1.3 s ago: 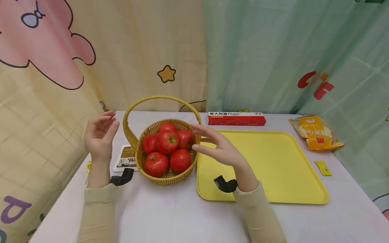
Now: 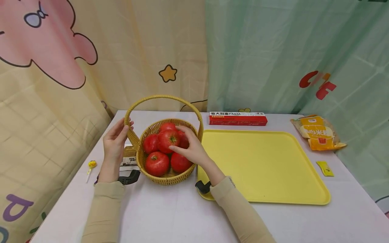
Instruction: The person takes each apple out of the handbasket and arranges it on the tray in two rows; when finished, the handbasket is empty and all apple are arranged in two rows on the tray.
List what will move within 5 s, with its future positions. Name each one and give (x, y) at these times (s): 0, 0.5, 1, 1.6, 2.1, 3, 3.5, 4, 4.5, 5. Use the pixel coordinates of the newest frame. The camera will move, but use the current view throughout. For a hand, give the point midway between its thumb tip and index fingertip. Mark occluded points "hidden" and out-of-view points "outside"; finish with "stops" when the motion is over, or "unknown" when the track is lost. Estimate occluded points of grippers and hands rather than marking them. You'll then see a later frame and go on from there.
red apple: (168, 141) (168, 141) (169, 140) (169, 140) (169, 140) (171, 137) (219, 117) (218, 129) (213, 135) (212, 135)
right hand: (171, 137) (168, 140) (166, 138) (164, 140) (164, 140) (168, 136) (219, 116) (217, 126) (210, 132) (213, 129)

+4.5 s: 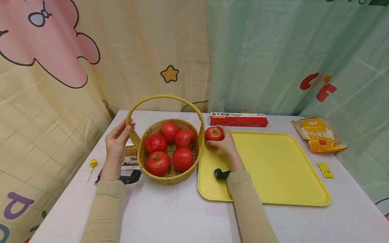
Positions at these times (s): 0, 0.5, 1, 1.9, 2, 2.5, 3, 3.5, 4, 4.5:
right hand: (211, 133) (214, 129) (218, 117) (182, 145) (181, 146) (177, 149) (176, 150) (174, 151) (173, 154) (173, 158)

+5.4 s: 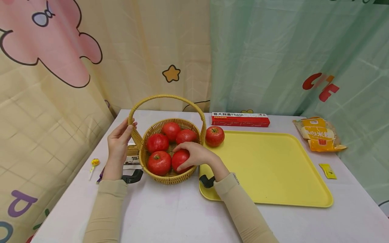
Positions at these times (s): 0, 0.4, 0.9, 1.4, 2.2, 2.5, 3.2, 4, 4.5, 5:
red apple: (182, 161) (181, 161) (181, 160) (181, 159) (185, 153) (189, 151) (250, 129) (250, 136) stops
right hand: (174, 161) (174, 161) (173, 161) (174, 159) (179, 151) (184, 148) (248, 121) (248, 130) (252, 126) (253, 108)

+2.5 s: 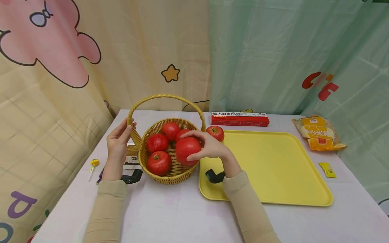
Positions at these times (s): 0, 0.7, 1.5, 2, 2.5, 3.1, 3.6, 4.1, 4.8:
red apple: (188, 151) (249, 128) (249, 135) stops
right hand: (183, 147) (247, 120) (247, 129) (251, 125) (252, 108) (183, 133) (164, 151) (161, 154) (156, 158)

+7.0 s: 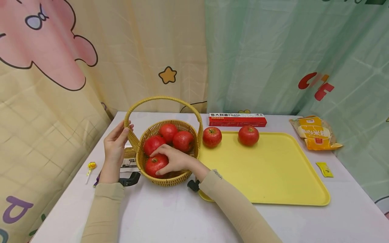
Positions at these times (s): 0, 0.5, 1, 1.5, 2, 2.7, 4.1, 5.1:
red apple: (157, 166) (196, 144) (279, 127) (281, 138) stops
red apple: (154, 146) (154, 146) (154, 146) (154, 146) (154, 146) (154, 146) (154, 146) (158, 159)
right hand: (151, 166) (197, 141) (282, 121) (284, 131) (289, 124) (191, 119) (155, 150) (154, 154)

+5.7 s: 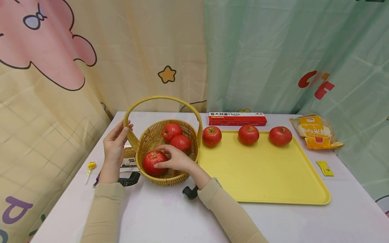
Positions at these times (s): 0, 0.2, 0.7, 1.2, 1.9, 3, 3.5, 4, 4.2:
red apple: (154, 163) (155, 163) (155, 164) (157, 165) (159, 166) (158, 164) (158, 163) (173, 164) (184, 163)
right hand: (152, 159) (152, 160) (152, 162) (151, 165) (152, 166) (151, 165) (153, 162) (170, 164) (182, 162)

